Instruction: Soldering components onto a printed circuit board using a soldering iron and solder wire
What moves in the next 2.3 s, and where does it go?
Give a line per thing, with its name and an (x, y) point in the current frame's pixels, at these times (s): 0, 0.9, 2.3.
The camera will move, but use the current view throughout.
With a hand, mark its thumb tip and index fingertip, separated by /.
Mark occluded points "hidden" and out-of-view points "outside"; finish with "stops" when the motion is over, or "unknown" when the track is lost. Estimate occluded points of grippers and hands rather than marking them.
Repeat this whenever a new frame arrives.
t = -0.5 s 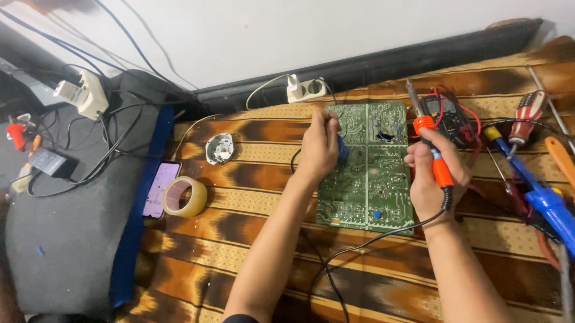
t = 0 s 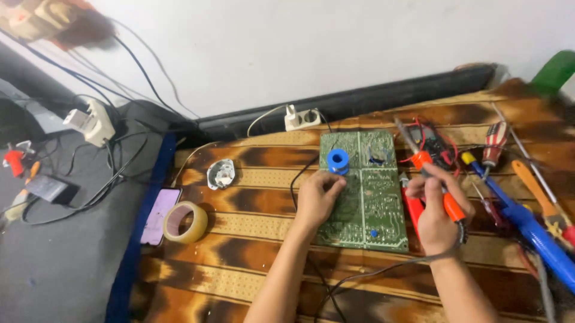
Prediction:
orange-handled soldering iron: (431, 174) (423, 214) (418, 214)
right hand: (433, 178)/(424, 167) (435, 211)/(425, 208) (428, 211)/(419, 207)

